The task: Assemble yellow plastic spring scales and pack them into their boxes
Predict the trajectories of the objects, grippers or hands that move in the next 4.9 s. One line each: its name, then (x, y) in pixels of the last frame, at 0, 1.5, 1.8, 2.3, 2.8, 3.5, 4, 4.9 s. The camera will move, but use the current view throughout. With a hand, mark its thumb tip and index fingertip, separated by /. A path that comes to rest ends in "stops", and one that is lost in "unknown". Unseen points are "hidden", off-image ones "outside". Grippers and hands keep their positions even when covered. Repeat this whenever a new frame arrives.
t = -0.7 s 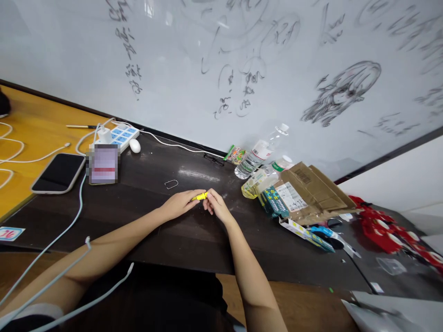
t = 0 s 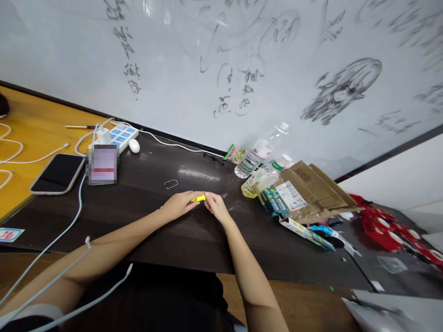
yellow plastic spring scale: (198, 198) (190, 189) (194, 187) (197, 191) stops
left hand: (198, 204)/(205, 194) (191, 194)/(194, 181) (194, 193)/(197, 181) (197, 197)/(202, 185) stops
right hand: (206, 193)/(208, 203) (195, 179)/(202, 181) (203, 180)/(201, 181) (203, 186)/(207, 187) (205, 186)/(209, 189) (201, 192)/(204, 188) (199, 190)/(206, 190) (205, 187)/(210, 188)

